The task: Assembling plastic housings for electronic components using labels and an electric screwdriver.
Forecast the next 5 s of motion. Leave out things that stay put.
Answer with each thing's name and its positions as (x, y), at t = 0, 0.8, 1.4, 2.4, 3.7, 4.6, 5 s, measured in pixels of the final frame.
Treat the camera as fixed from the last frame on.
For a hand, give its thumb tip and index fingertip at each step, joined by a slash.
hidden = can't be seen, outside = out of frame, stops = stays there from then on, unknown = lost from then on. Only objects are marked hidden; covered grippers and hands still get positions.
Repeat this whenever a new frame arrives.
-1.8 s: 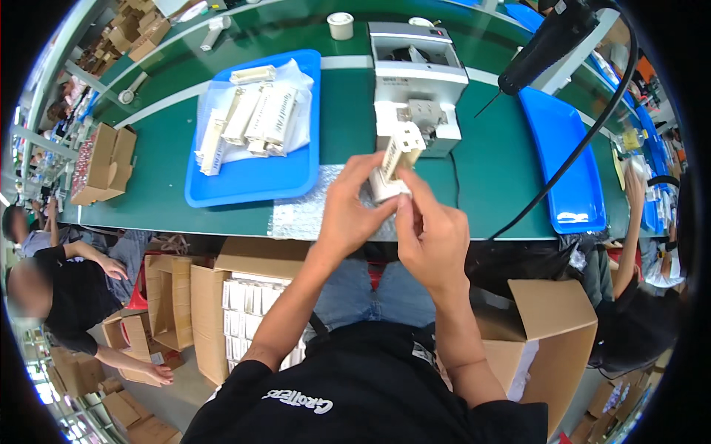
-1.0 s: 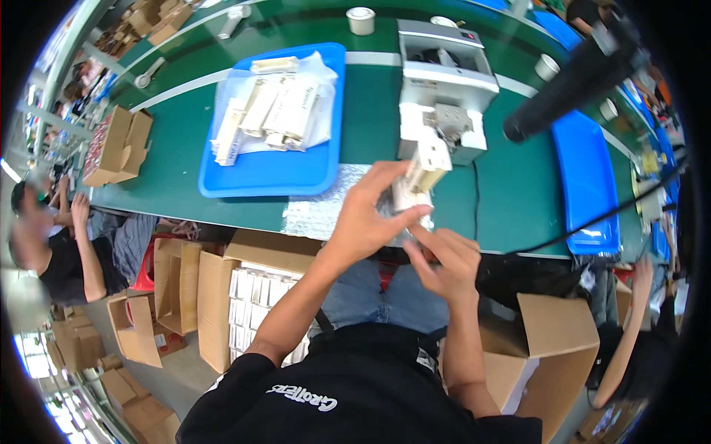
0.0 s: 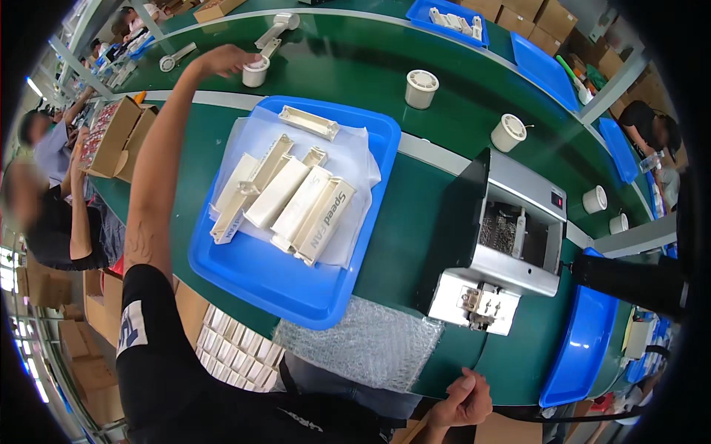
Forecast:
white fan housing with attached handle: (261, 63) (209, 104) stops
round white fan housing: (421, 89) (348, 93) (334, 356) (395, 342) (396, 348) (401, 351) (408, 340)
white SpeedFAN handle shell: (325, 220) (325, 220) (363, 270) (471, 369) (437, 381) (425, 380) (443, 319)
left hand: (259, 54)/(248, 64) (355, 118)/(370, 73) (328, 389)/(333, 357) (393, 370)/(408, 355) (397, 369)/(408, 337) (407, 377)/(417, 340) (417, 366)/(422, 322)
right hand: (473, 376)/(466, 369) (394, 346)/(398, 332) (344, 287)/(369, 284) (468, 342)/(509, 337) (414, 377)/(465, 354) (406, 378)/(433, 357) (444, 379)/(459, 374)

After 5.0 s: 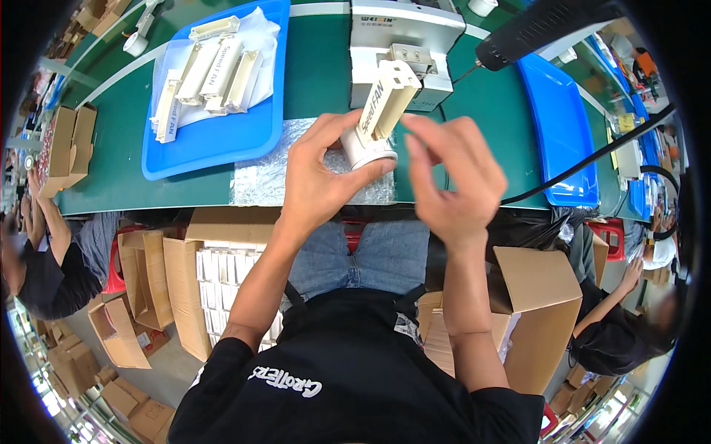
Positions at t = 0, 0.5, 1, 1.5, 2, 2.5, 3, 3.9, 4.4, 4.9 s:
round white fan housing: (368, 149) (349, 162) (354, 166) (365, 164) (371, 146) stops
white SpeedFAN handle shell: (386, 102) (375, 115) (347, 148) (362, 142) (374, 112) (376, 111) (389, 111) (375, 112) (388, 109) (385, 110)
black electric screwdriver: (539, 27) (539, 27) (539, 27) (576, 28) (541, 5) (510, 14) (527, 51) (483, 3) (572, 65) (507, 50)
left hand: (388, 166)/(369, 116) (367, 173)/(359, 132) (364, 181)/(359, 131) (379, 190)/(369, 130) (385, 169)/(371, 114) stops
right hand: (412, 143)/(417, 116) (381, 150)/(387, 130) (379, 209)/(381, 204) (580, 32)/(570, 7) unknown

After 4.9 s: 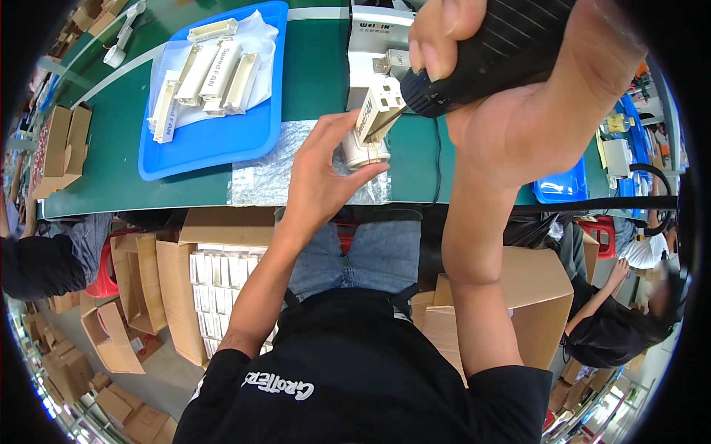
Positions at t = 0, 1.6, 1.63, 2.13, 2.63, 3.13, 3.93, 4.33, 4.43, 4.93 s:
round white fan housing: (366, 150) (370, 150) (371, 150) (368, 150) (249, 77) (200, 15) (173, 15) stops
white SpeedFAN handle shell: (379, 110) (376, 104) (377, 104) (381, 108) (247, 17) outside outside stops
round white fan housing: outside outside outside outside outside outside outside outside outside (381, 142)
black electric screwdriver: (494, 53) (478, 48) (478, 47) (460, 47) (582, 130) outside stops
left hand: (382, 168)/(362, 113) (379, 165)/(359, 109) (381, 165)/(361, 110) (382, 167)/(364, 110) (274, 93)/(253, 42) (201, 3)/(190, 11) outside outside (301, 8)/outside (388, 178)/(395, 149)

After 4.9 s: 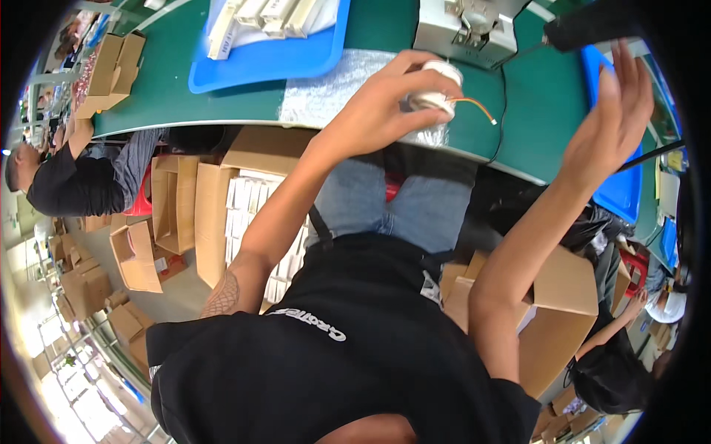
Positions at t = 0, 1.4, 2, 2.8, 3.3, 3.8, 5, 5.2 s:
round white fan housing: (433, 89) (378, 185) (416, 97) (413, 95) (415, 97) (419, 98) (442, 105) (428, 106)
white SpeedFAN handle shell: (302, 16) (290, 16) (494, 109) (499, 80) (459, 82) (449, 77) (479, 67) (478, 80)
left hand: (435, 124)/(446, 97) (356, 217)/(369, 204) (426, 128)/(432, 115) (436, 102)/(434, 97) (433, 129)/(430, 62) (441, 125)/(435, 73) (455, 118)/(446, 72) (450, 121)/(444, 70)
right hand: (606, 72)/(625, 56) (289, 31)/(293, 22) (480, 115)/(491, 117) (475, 70)/(500, 51) (444, 94)/(465, 53) (437, 98)/(452, 56) (476, 86)/(484, 67) (483, 94)/(491, 85)

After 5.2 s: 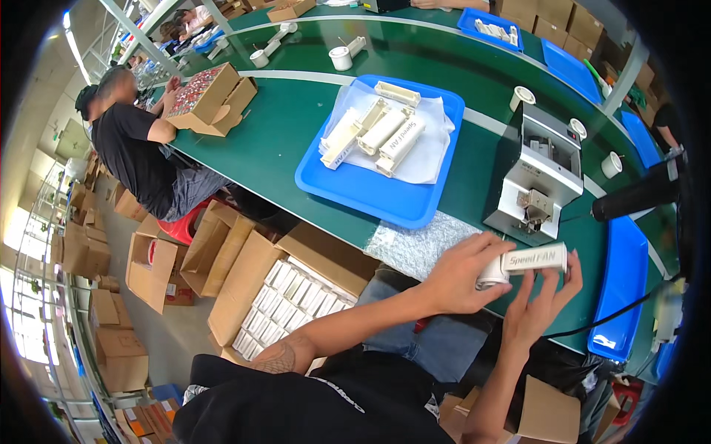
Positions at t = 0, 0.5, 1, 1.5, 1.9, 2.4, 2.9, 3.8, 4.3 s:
round white fan housing: (491, 272) (476, 274) (475, 275) (489, 251) stops
white SpeedFAN handle shell: (533, 260) (496, 275) (499, 269) (503, 227) (504, 224) (512, 226) (514, 228) (503, 225) (507, 221)
black electric screwdriver: (642, 193) (642, 193) (645, 229) (630, 221) (607, 204) (624, 245) (600, 232) (637, 169) (638, 241)
left hand: (503, 288)/(513, 248) (487, 293)/(502, 255) (471, 301)/(499, 258) (490, 277)/(498, 232) (490, 271)/(497, 227) stops
right hand: (533, 272)/(541, 266) (480, 321)/(487, 317) (645, 241)/(644, 192) (677, 187)/(658, 137) (649, 169)/(645, 133) (675, 225)/(651, 146) (664, 208)/(638, 144) (643, 153)/(635, 109) unknown

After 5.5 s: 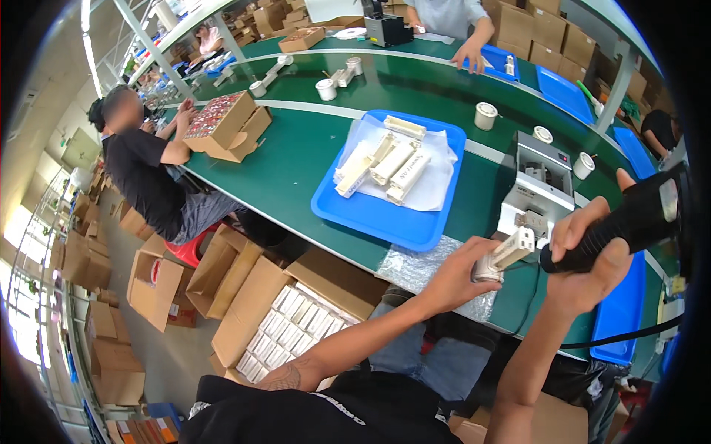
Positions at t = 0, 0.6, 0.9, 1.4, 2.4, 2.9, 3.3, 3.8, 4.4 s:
round white fan housing: (487, 270) (490, 267) (490, 269) (490, 267) (491, 271) (481, 258) (371, 86) (341, 87) (341, 87)
white SpeedFAN handle shell: (512, 249) (499, 243) (499, 245) (505, 241) (514, 248) (507, 227) (376, 64) (351, 77) (351, 77)
round white fan housing: (542, 135) (542, 135) (542, 135) (542, 135) (542, 135) (542, 135) (542, 135) (542, 135) (496, 97)
black electric screwdriver: (617, 225) (595, 191) (588, 194) (610, 245) (619, 202) (640, 281) (640, 269) stops
left hand: (497, 289)/(498, 246) (491, 287)/(492, 248) (490, 287)/(490, 248) (492, 285)/(494, 243) (495, 288)/(500, 246) (486, 286)/(490, 226) (380, 86)/(368, 85) (420, 79)/(418, 76) (505, 100)/(500, 96)
right hand: (629, 251)/(620, 169) (633, 161)/(631, 133) (618, 159)/(619, 132) (641, 230)/(595, 178) (603, 219)/(608, 163) (583, 301)/(593, 286) (564, 311)/(564, 308) (566, 319)/(563, 317) (564, 308)/(566, 301)

